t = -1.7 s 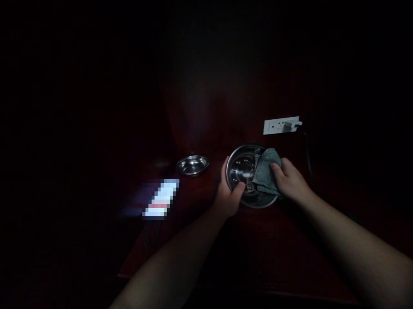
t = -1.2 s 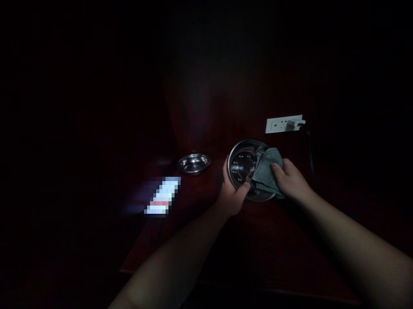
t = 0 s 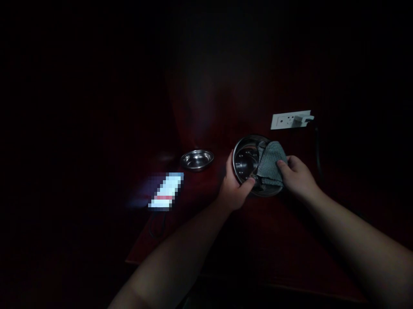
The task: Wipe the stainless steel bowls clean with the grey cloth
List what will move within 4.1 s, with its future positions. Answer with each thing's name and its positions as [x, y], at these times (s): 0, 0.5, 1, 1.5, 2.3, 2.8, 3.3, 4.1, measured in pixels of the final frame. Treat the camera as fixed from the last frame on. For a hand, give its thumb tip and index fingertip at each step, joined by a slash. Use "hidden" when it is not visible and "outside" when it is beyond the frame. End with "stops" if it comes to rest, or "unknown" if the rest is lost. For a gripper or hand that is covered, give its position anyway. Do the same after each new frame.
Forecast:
large stainless steel bowl: [257, 166] [261, 165] [262, 169] [259, 170] [259, 171] [257, 166] [259, 169] [264, 178]
grey cloth: [271, 165] [274, 163] [275, 166] [271, 167] [273, 165] [274, 160] [280, 161] hidden
left hand: [255, 179]/[234, 150] [258, 180]/[230, 152] [254, 183]/[240, 152] [257, 180]/[233, 153] [251, 177]/[233, 154] [239, 175]/[232, 155] [237, 176]/[232, 156] [239, 180]/[243, 158]
right hand: [277, 161]/[278, 164] [280, 160]/[282, 163] [280, 161]/[284, 166] [276, 163]/[278, 167] [279, 161]/[282, 165] [284, 155]/[281, 158] [289, 153]/[279, 152] unknown

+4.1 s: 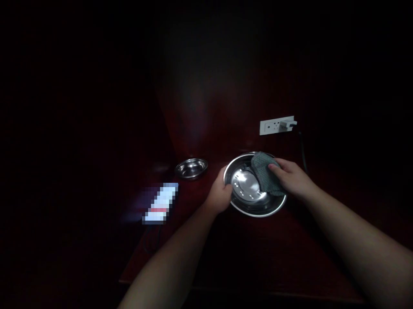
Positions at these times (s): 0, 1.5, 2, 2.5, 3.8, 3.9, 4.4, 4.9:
left hand: [231, 187]/[234, 165] [238, 183]/[234, 165] [237, 181]/[233, 164] [246, 186]/[230, 162] [245, 188]/[235, 164] [245, 188]/[235, 164] [244, 188]/[235, 164] [250, 191]/[229, 161]

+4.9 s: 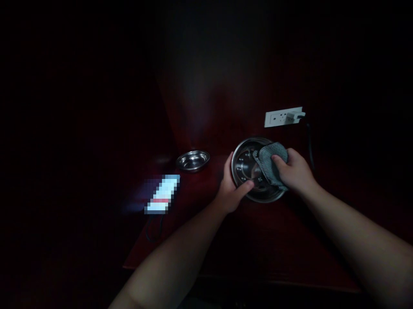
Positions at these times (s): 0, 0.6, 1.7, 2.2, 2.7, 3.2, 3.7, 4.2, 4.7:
left hand: [254, 183]/[233, 153] [252, 182]/[234, 153] [250, 183]/[240, 155] [247, 178]/[234, 154] [253, 180]/[235, 154] [250, 179]/[237, 156] [250, 179]/[233, 154] [249, 177]/[231, 153] [244, 175]/[232, 155]

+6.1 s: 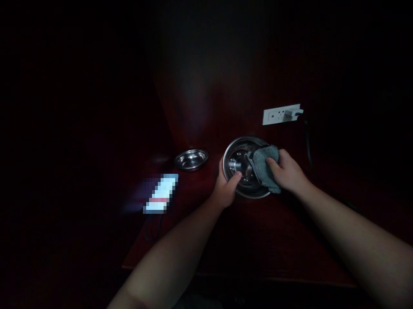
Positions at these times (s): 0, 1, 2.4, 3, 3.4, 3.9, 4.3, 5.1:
left hand: [241, 172]/[231, 155] [240, 171]/[233, 157] [241, 174]/[233, 159] [242, 175]/[233, 158] [246, 179]/[231, 155] [242, 176]/[232, 155] [246, 178]/[228, 153] [248, 180]/[229, 152]

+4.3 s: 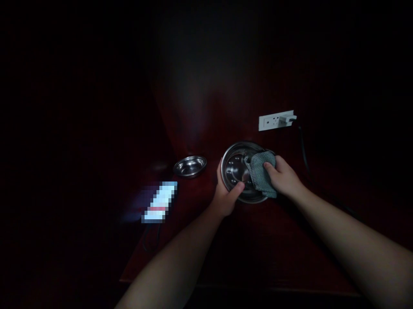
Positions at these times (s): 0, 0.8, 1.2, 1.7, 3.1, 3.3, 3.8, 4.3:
large stainless steel bowl: [247, 173] [248, 173] [251, 178] [250, 175] [254, 181] stops
left hand: [244, 184]/[225, 159] [246, 187]/[227, 159] [241, 182]/[232, 160] [246, 186]/[228, 159] [241, 184]/[234, 162] stops

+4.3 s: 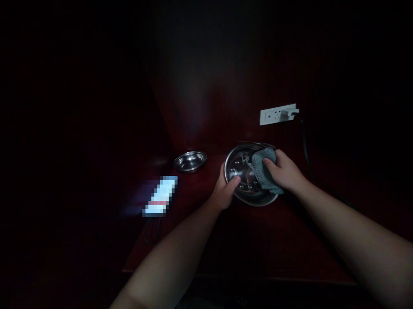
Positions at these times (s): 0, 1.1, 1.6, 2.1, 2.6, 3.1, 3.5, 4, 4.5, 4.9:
left hand: [239, 176]/[233, 159] [241, 176]/[229, 155] [239, 175]/[231, 156] [239, 174]/[232, 156] [235, 170]/[233, 158] [242, 176]/[228, 155] [240, 174]/[229, 156] [238, 172]/[228, 156] [236, 170]/[229, 156] [233, 169]/[232, 158]

